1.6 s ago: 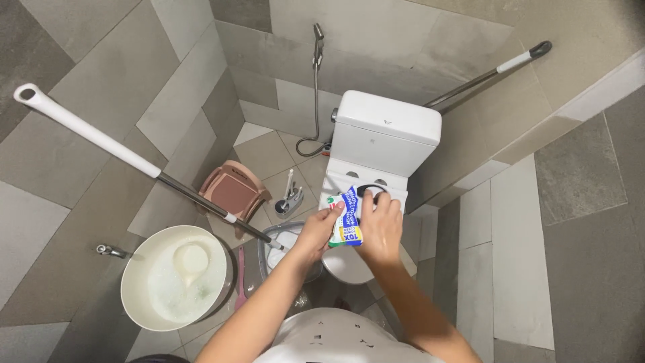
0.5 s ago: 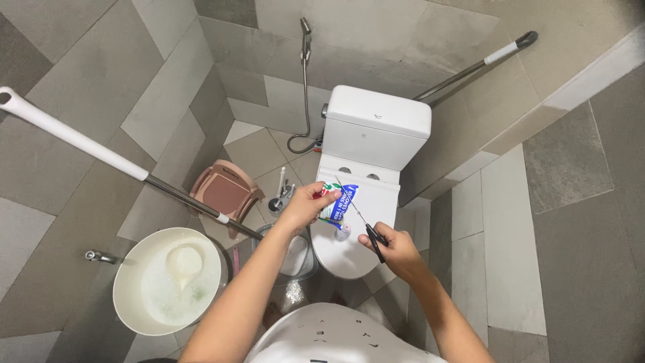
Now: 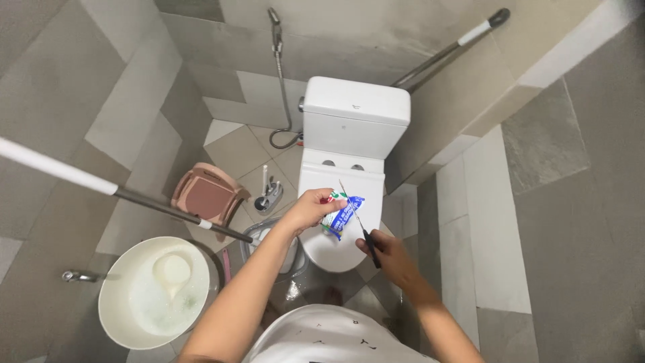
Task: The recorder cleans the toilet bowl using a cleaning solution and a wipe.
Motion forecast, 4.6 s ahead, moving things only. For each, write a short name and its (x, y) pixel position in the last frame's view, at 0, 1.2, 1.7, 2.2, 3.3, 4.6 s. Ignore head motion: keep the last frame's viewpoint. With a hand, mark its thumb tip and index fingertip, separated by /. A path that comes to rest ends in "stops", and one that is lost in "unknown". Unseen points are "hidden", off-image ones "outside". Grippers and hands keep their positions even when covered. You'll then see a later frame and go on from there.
blue and white detergent sachet: (343, 214) (347, 188) (259, 242) outside outside outside
black-handled scissors: (363, 231) (373, 182) (270, 211) outside hidden hidden
left hand: (344, 203)/(339, 209) (351, 183)/(347, 188) (257, 239)/(260, 237) outside outside outside
right hand: (359, 242)/(372, 253) (373, 193)/(379, 205) (291, 216)/(291, 202) outside unknown

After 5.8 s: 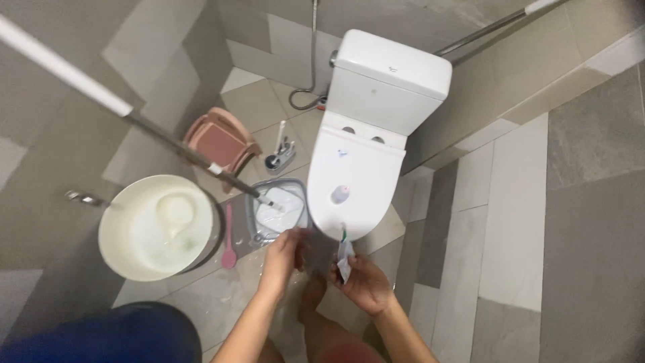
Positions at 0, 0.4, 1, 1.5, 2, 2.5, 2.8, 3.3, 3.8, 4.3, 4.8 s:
blue and white detergent sachet: (345, 257) (384, 218) (378, 224) (384, 221) (382, 214) (295, 206) (274, 213) (353, 179) (397, 187) (395, 172) (389, 181)
white bleach bottle with red cap: (341, 194) (341, 194) (343, 188) (338, 196) (333, 185) (246, 212) (227, 214) (282, 149) (339, 83) (396, 15) (398, 22)
small sachet corner scrap: (343, 153) (343, 153) (343, 153) (343, 153) (343, 153) (343, 153) (343, 153) (343, 153) (343, 153) (343, 153) (348, 138)
left hand: (295, 232)/(309, 234) (320, 206)/(323, 198) (356, 200)/(355, 189) (343, 210)/(348, 197) (327, 195)/(332, 186) (253, 221)/(253, 213) (235, 225)/(234, 214) (311, 136)/(314, 127) (396, 12)/(390, 1) (396, 33)/(395, 0) (347, 147)/(350, 139)
right hand: (354, 258)/(342, 249) (389, 224)/(379, 212) (383, 231)/(375, 227) (389, 224)/(381, 216) (388, 218)/(379, 213) (301, 205)/(291, 201) (281, 212)/(273, 211) (358, 184)/(350, 177) (401, 191)/(393, 182) (400, 175)/(393, 166) (394, 182)/(387, 180)

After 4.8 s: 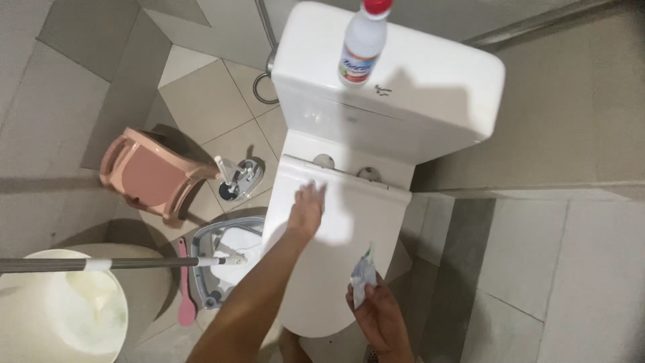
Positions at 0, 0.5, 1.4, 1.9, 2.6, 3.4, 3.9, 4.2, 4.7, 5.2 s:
blue and white detergent sachet: (363, 275) (347, 287) outside outside (368, 288) (399, 246) (450, 165) (491, 119) (526, 33) (461, 249)
small sachet corner scrap: (311, 191) (288, 243) outside outside hidden hidden hidden hidden hidden hidden
left hand: (312, 197)/(317, 183) (290, 244)/(289, 236) outside outside (188, 349)/(189, 336) (279, 279)/(273, 274) (275, 280)/(277, 278) (274, 280)/(274, 276) (276, 288)/(279, 281) (273, 284)/(278, 282)
right hand: (368, 283)/(362, 267) (344, 299)/(341, 277) outside outside (355, 312)/(380, 280) (375, 266)/(399, 242) (421, 185)/(449, 162) (459, 141)/(497, 122) (497, 70)/(540, 39) (439, 271)/(465, 244)

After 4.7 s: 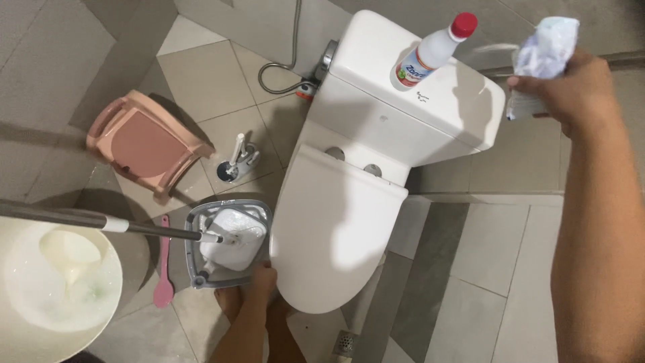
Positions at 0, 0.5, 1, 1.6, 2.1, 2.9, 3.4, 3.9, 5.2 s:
blue and white detergent sachet: (542, 61) (474, 230) (456, 327) (387, 211) (357, 300) (391, 237) (348, 317) (427, 291) (373, 304)
white toilet lid: (333, 230) (336, 238) (367, 209) (402, 169) (406, 176) (417, 124) stops
white toilet seat ring: hidden hidden (328, 245) (328, 245) (328, 245) (328, 245) (328, 245) (333, 228) (408, 174)
left hand: (274, 270)/(275, 264) (275, 264)/(278, 263) (325, 197)/(321, 187) (339, 152)/(350, 129) (340, 185)/(358, 137) (282, 205)/(282, 172) (265, 251)/(263, 248) (274, 272)/(271, 276) (335, 145)/(335, 154)
right hand: (517, 86)/(550, 67) (455, 247)/(474, 228) (432, 339)/(456, 319) (369, 226)/(392, 212) (347, 315)/(365, 292) (375, 249)/(393, 236) (336, 331)/(351, 318) (408, 292)/(422, 284) (366, 323)/(385, 300)

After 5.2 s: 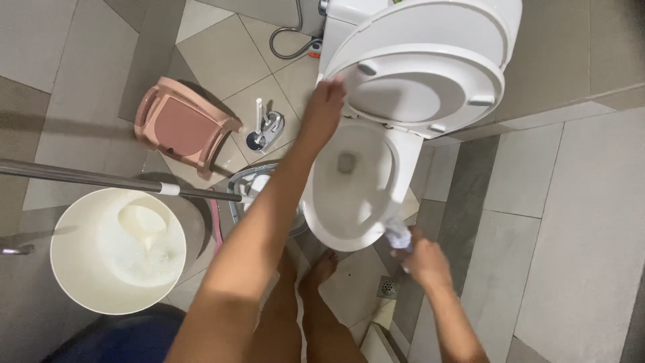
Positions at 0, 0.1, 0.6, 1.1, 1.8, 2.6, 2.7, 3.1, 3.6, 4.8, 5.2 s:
blue and white detergent sachet: (398, 236) (407, 226) (396, 185) (434, 194) (367, 186) (440, 170) (444, 183) (493, 193) outside (421, 121) (327, 181)
white toilet lid: (428, 30) (428, 30) (428, 30) (428, 30) (428, 30) (428, 30) (428, 30) (428, 30) (437, 4) (362, 173) (340, 188)
white toilet seat ring: (413, 93) (400, 94) (400, 94) (400, 94) (400, 94) (400, 94) (400, 84) (395, 104) (412, 85) hidden hidden
left hand: (339, 81)/(342, 93) (314, 112)/(318, 113) (263, 205)/(272, 212) (257, 200)/(267, 205) (258, 203)/(267, 210) (318, 99)/(320, 94) (348, 66)/(356, 44) (373, 96)/(384, 73) (397, 72)/(370, 6) (330, 225)/(319, 203) (319, 208)/(292, 175)
right hand: (392, 253)/(410, 232) (402, 242)/(419, 221) (384, 198)/(405, 173) (423, 211)/(444, 201) (354, 200)/(381, 174) (424, 185)/(448, 178) (428, 196)/(449, 190) (472, 196)/(483, 188) (571, 10)/outside (407, 120)/(408, 114) (318, 185)/(322, 168)

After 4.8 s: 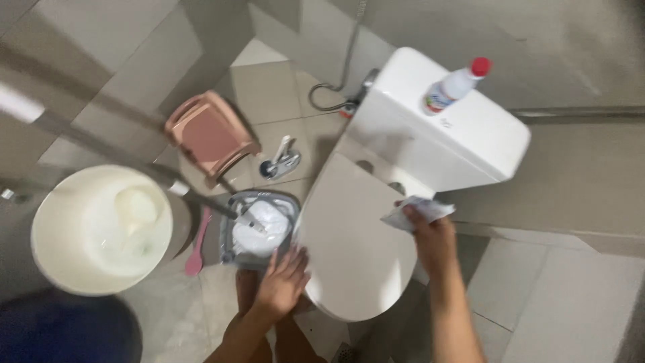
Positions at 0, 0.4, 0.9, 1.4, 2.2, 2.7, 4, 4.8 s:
blue and white detergent sachet: (419, 212) (325, 239) (149, 322) outside hidden hidden hidden hidden
white toilet lid: (355, 240) (339, 246) stops
left hand: (310, 280)/(306, 256) (310, 263)/(294, 224) (137, 343)/(135, 315) outside unknown
right hand: (408, 207)/(409, 202) (315, 241)/(323, 226) (157, 340)/(151, 312) outside unknown

